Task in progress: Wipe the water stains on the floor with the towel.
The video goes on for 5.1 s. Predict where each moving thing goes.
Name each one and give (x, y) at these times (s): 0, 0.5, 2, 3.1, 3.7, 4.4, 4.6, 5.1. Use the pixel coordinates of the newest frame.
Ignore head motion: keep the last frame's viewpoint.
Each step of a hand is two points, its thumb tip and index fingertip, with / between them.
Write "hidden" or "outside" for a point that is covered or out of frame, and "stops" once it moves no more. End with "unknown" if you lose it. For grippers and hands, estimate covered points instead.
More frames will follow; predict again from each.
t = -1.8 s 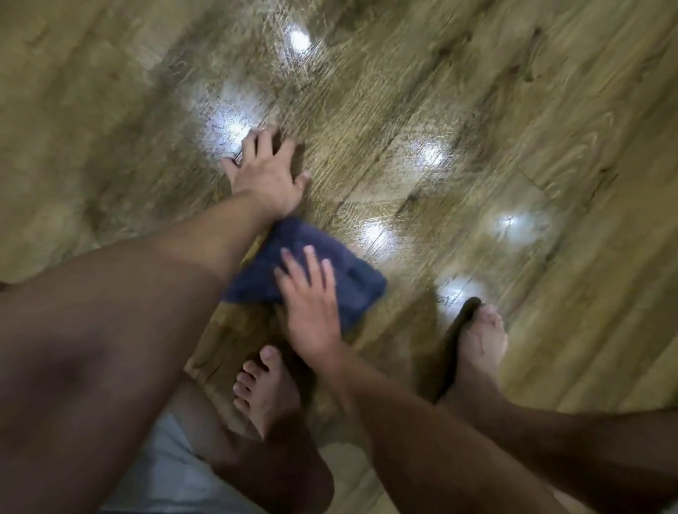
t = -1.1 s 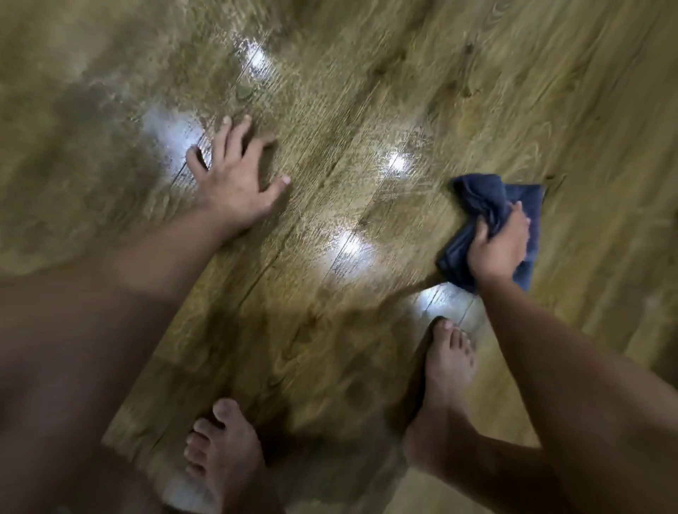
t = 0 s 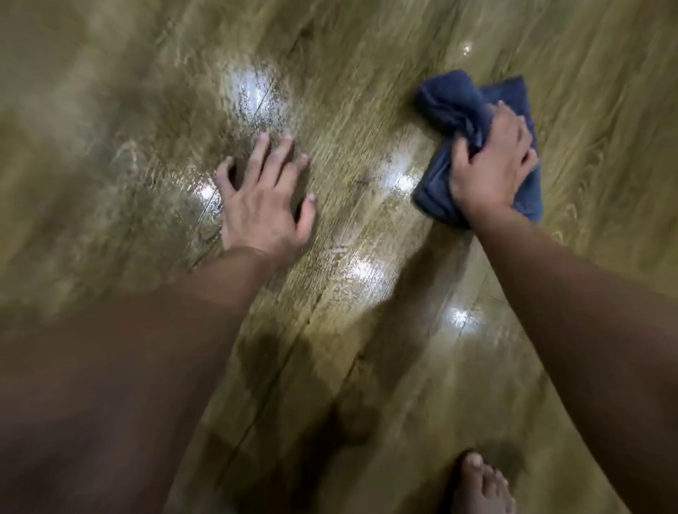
dark blue towel: (482, 154) (387, 239) (408, 196) (419, 163) (521, 60) (509, 66) (508, 62) (509, 59)
left hand: (309, 193)/(300, 158) (303, 206)/(298, 156) (332, 145)/(333, 106) (334, 137)/(329, 98) (336, 136)/(333, 98) outside outside outside
right hand: (463, 136)/(488, 112) (352, 249)/(370, 211) (373, 200)/(388, 162) (384, 165)/(403, 134) (502, 39)/(524, 28) (495, 42)/(520, 36) (493, 45)/(521, 34) (490, 49)/(522, 30)

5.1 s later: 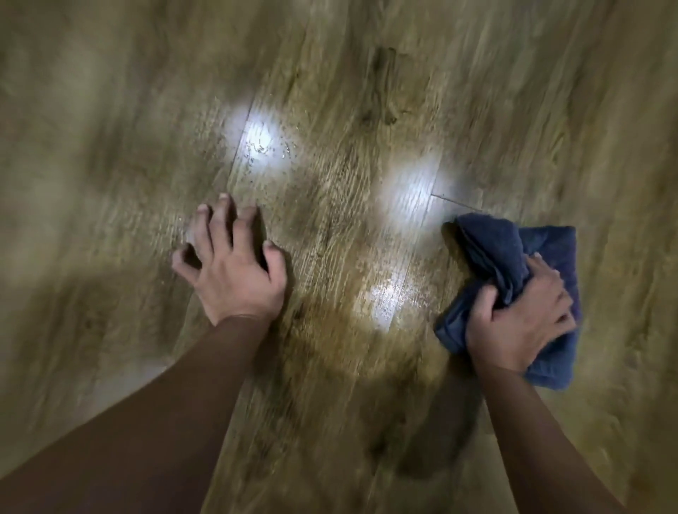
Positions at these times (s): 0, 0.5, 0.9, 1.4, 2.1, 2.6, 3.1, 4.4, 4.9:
dark blue towel: (516, 299) (422, 171) (332, 76) (334, 135) (358, 385) (346, 361) (234, 130) (140, 108) (138, 145)
left hand: (265, 245)/(247, 211) (267, 246)/(248, 212) (268, 246)/(249, 213) (268, 246)/(251, 213) (239, 245)/(241, 217) (78, 269)/(54, 245) (80, 269)/(55, 244) (79, 271)/(55, 243) (82, 270)/(58, 238)
right hand: (492, 286)/(525, 261) (391, 156)/(424, 129) (293, 79)/(305, 33) (301, 154)/(301, 108) (321, 400)/(331, 351) (311, 368)/(325, 322) (194, 135)/(207, 94) (108, 125)/(107, 83) (112, 166)/(117, 125)

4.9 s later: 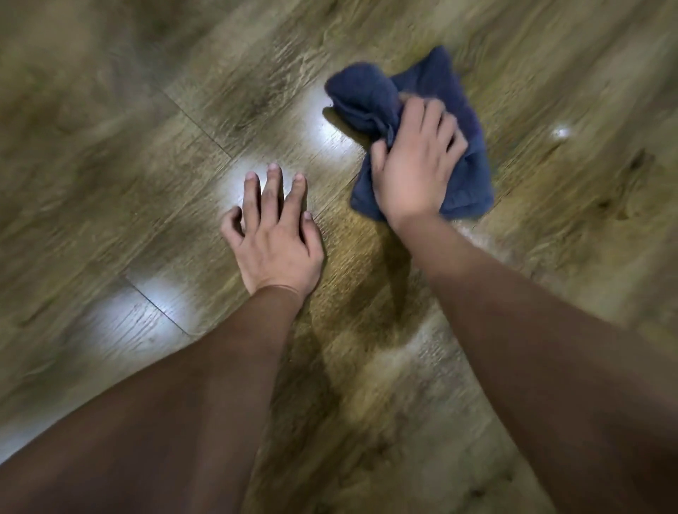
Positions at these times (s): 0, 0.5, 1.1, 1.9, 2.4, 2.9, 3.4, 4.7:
dark blue towel: (416, 138) (389, 191) (382, 204) (289, 331) (297, 262) (284, 347) (308, 185) (291, 266)
left hand: (305, 216)/(297, 180) (283, 233)/(246, 170) (201, 291)/(108, 238) (188, 265)/(116, 236) (183, 264)/(120, 233) (184, 264)/(120, 235) (183, 265)/(105, 243) (98, 364)/(23, 339)
right hand: (386, 145)/(406, 112) (353, 198)/(374, 161) (349, 207)/(367, 171) (250, 337)/(254, 296) (256, 270)/(263, 227) (236, 364)/(244, 319) (265, 188)/(275, 145) (255, 256)/(277, 218)

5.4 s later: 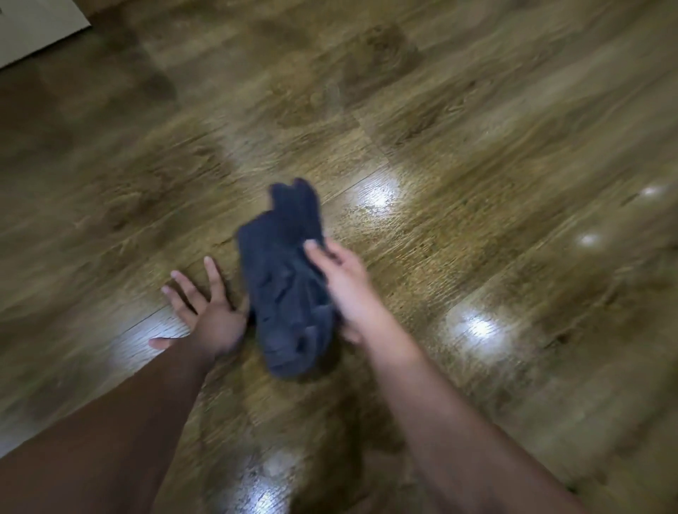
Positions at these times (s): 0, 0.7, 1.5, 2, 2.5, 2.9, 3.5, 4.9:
dark blue towel: (288, 278) (336, 288) (343, 323) outside (322, 330) (413, 343) (610, 465) (488, 349)
left hand: (253, 286)/(210, 260) (260, 287)/(211, 258) (249, 281)/(212, 257) (224, 383)/(204, 351) (215, 391)/(203, 351) (242, 392)/(208, 352) (259, 393)/(208, 352) (245, 386)/(211, 351)
right hand: (305, 247)/(300, 241) (270, 298)/(299, 240) (283, 344)/(301, 286) outside/(267, 499) (273, 348)/(280, 297) (376, 343)/(388, 301) (574, 442)/(604, 415) (437, 331)/(478, 302)

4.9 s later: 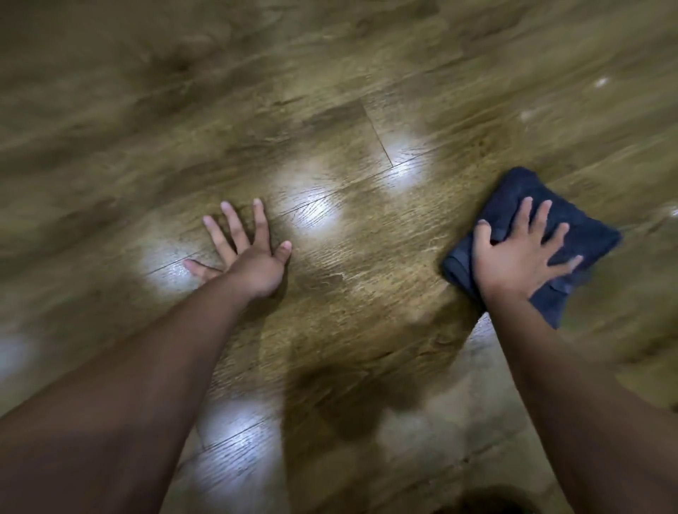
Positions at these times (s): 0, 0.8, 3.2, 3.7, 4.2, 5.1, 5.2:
dark blue towel: (528, 246) (492, 246) (461, 326) (381, 364) (139, 502) (469, 304) (519, 310)
left hand: (290, 240)/(262, 202) (290, 242)/(260, 201) outside outside outside (286, 449)/(271, 412) (286, 439)/(273, 408)
right hand: (482, 222)/(526, 204) (442, 233)/(481, 204) (428, 341)/(432, 290) (351, 365)/(362, 316) outside (436, 320)/(438, 276) (485, 319)/(494, 277)

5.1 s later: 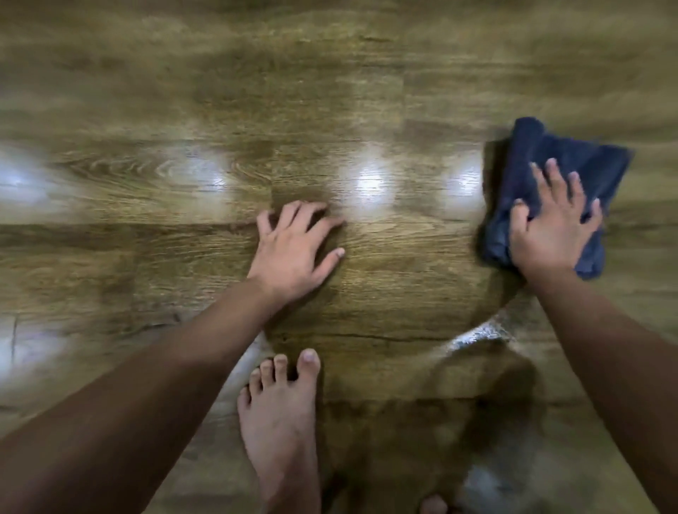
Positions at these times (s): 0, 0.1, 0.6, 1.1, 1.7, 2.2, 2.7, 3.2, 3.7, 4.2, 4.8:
dark blue towel: (554, 201) (599, 227) (457, 284) outside (512, 307) (511, 303) outside outside outside outside outside
left hand: (338, 249)/(334, 220) (342, 240)/(337, 218) (476, 189)/(473, 168) (568, 243)/(599, 214) (571, 198)/(583, 160) (605, 192)/(615, 135) (592, 188)/(621, 135) (597, 187)/(626, 131) (596, 190)/(605, 144) (652, 218)/outside outside
right hand: (515, 206)/(532, 171) (563, 223)/(585, 195) (406, 302)/(422, 257) outside (450, 300)/(491, 270) (460, 310)/(505, 268) outside outside (641, 94)/(677, 64) outside outside

